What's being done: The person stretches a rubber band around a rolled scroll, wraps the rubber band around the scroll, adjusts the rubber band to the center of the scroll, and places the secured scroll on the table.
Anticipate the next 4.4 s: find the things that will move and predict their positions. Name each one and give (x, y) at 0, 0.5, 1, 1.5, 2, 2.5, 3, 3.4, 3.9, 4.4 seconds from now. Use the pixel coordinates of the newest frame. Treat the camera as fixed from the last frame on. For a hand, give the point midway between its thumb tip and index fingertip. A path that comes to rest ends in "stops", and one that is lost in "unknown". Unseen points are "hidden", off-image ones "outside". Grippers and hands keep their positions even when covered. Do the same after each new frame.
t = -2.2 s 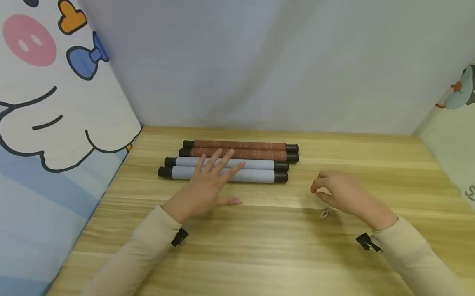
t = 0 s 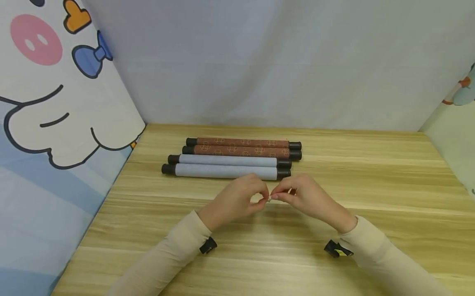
white rubber band: (269, 198) (271, 193) (265, 202) (280, 205) (284, 210) (271, 218) (263, 229) (268, 231) (268, 234) (262, 244)
left hand: (262, 195) (259, 198) (254, 192) (261, 213) (273, 251) (251, 200) (257, 218) (247, 214) (251, 216) (252, 201)
right hand: (267, 195) (270, 187) (266, 208) (277, 192) (268, 186) (278, 227) (244, 240) (273, 231) (266, 242) (254, 245)

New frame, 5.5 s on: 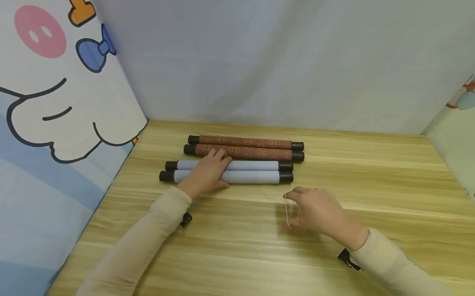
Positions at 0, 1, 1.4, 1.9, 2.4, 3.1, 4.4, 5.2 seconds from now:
light blue rolled scroll: (229, 172) (218, 179) (220, 181) (227, 186) (234, 193) (233, 198) (227, 194) (232, 201)
white rubber band: (286, 210) (296, 197) (298, 191) (297, 185) (296, 193) (296, 213) (292, 203) (301, 208)
left hand: (229, 171) (222, 177) (222, 179) (226, 184) (232, 189) (230, 194) (227, 191) (232, 195)
right hand: (281, 207) (289, 195) (291, 190) (285, 181) (281, 183) (297, 175) (287, 196) (301, 187)

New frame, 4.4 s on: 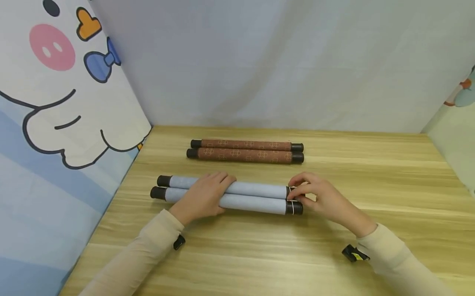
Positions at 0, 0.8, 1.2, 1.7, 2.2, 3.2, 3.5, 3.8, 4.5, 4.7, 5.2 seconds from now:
light blue rolled scroll: (229, 195) (234, 201) (239, 205) (227, 193) (225, 185) (227, 195) (225, 194) stops
white rubber band: (292, 203) (300, 207) (303, 204) (294, 198) (295, 184) (297, 206) (295, 204) (295, 203) (294, 204) (295, 204) (291, 208)
left hand: (229, 192) (233, 196) (236, 199) (229, 190) (225, 183) (228, 192) stops
right hand: (286, 196) (300, 187) (287, 172) (278, 192) (284, 184) (309, 168) (306, 171) (303, 173) (297, 180) (291, 190) (284, 196)

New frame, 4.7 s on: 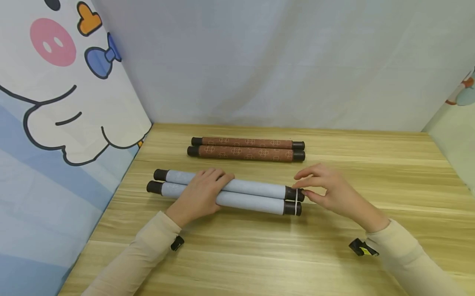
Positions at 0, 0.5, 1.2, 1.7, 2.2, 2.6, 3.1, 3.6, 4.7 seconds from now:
white rubber band: (296, 201) (292, 206) (301, 202) (289, 213) (291, 212) (288, 203) (287, 200) (288, 193) (283, 183)
right hand: (292, 188) (285, 194) (286, 176) (276, 190) (286, 179) (291, 179) (290, 181) (283, 190) (288, 196)

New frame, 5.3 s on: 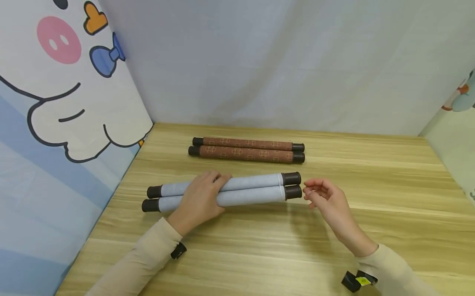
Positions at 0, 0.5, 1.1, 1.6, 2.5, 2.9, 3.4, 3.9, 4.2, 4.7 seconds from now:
light blue rolled scroll: (223, 192) (224, 193) (228, 198) (232, 204) (238, 202) (244, 192) (261, 199) (263, 196) (268, 202) (267, 199)
white rubber band: (281, 187) (282, 190) (288, 199) (288, 208) (285, 207) (287, 197) (298, 205) (300, 197) (298, 198) (293, 199)
left hand: (226, 190) (227, 190) (232, 193) (239, 199) (244, 197) (243, 188) (232, 192) stops
right hand: (298, 185) (289, 186) (280, 195) (271, 204) (271, 202) (274, 193) (273, 199) (289, 195) (272, 200) (283, 198)

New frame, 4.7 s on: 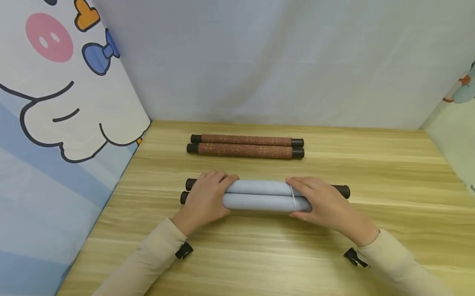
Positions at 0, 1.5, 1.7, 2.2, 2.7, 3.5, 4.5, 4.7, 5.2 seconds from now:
light blue rolled scroll: (266, 196) (260, 192) (259, 192) (258, 191) (256, 190) (253, 192) stops
white rubber band: (292, 196) (264, 192) (263, 192) (262, 191) (260, 190) (256, 192) stops
left hand: (233, 190) (226, 190) (225, 189) (224, 187) (229, 187) (227, 190) (230, 178) (235, 183) (237, 184)
right hand: (282, 195) (291, 190) (292, 188) (292, 188) (287, 189) (282, 189) (296, 176) (293, 183) (298, 183)

